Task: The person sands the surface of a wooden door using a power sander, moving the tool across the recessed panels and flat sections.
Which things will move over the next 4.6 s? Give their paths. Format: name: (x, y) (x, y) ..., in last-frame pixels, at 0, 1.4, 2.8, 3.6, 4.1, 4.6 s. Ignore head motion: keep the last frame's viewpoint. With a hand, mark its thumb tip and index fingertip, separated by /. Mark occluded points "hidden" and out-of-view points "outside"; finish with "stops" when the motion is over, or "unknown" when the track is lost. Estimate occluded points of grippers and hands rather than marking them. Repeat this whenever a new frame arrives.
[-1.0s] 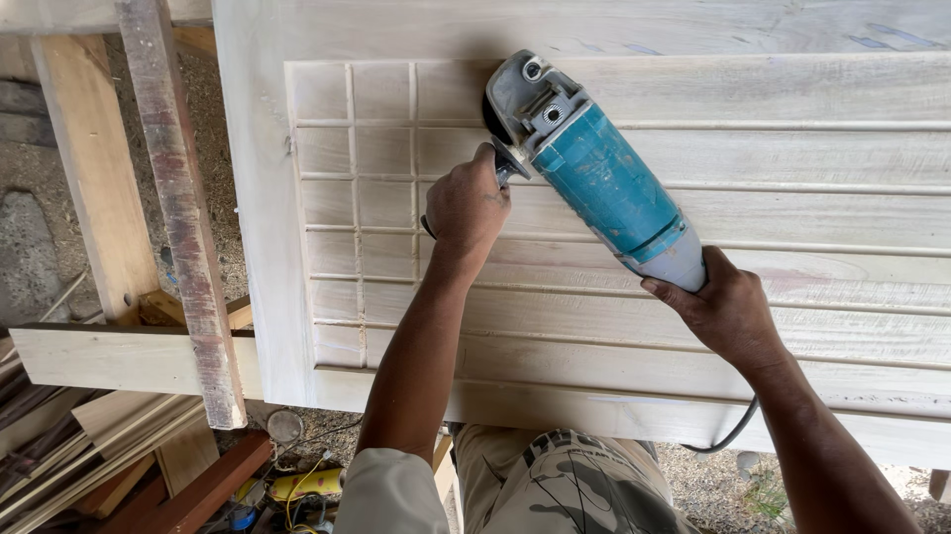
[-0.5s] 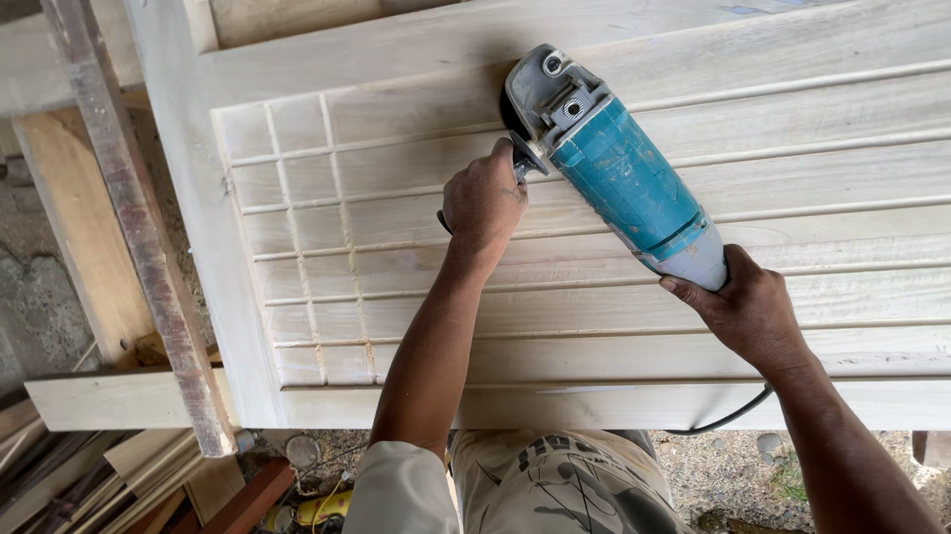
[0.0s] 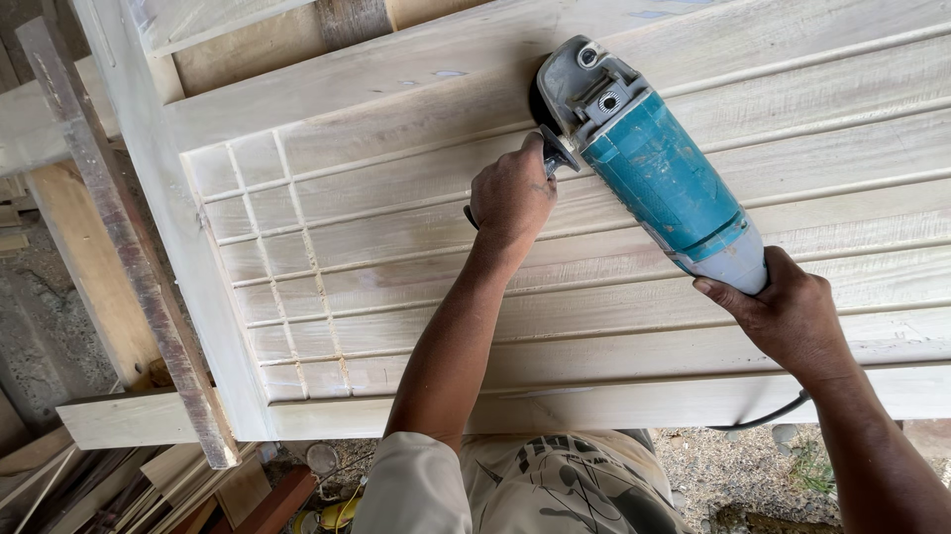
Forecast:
teal and gray power sander: (654, 169) (890, 131) (782, 185) (695, 266) (561, 298) (576, 290)
left hand: (548, 172)/(538, 155) (765, 72)/(759, 73) (666, 149)/(671, 123) (594, 233)/(595, 217) (478, 293)/(470, 273) (493, 280)/(487, 262)
right hand: (707, 287)/(747, 279) (865, 279)/(882, 300) (781, 324)/(819, 318) (703, 388)/(732, 383) (604, 405)/(641, 390) (613, 402)/(651, 386)

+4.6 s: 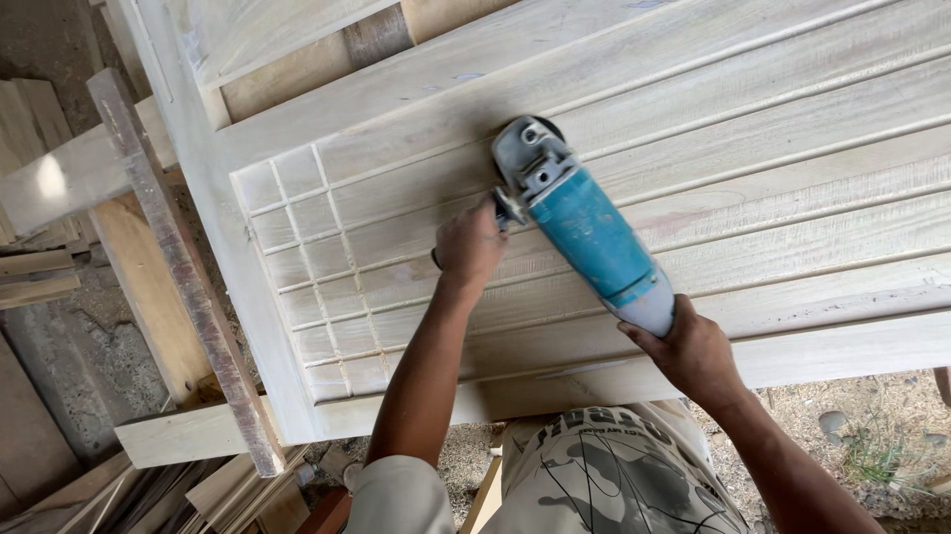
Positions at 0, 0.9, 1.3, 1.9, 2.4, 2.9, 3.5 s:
teal and gray power sander: (582, 225) (522, 238) (456, 251) (672, 218) (577, 221) (434, 242) (488, 232)
left hand: (503, 225)/(496, 207) (447, 239)/(441, 221) (392, 257)/(383, 238) (575, 181)/(579, 177) (487, 197)/(490, 186) (370, 250)/(360, 236) (419, 237)/(409, 216)
right hand: (628, 332)/(666, 318) (558, 338)/(595, 321) (504, 345)/(542, 331) (676, 335)/(709, 339) (604, 328)/(637, 320) (471, 336)/(506, 322) (525, 331)/(566, 315)

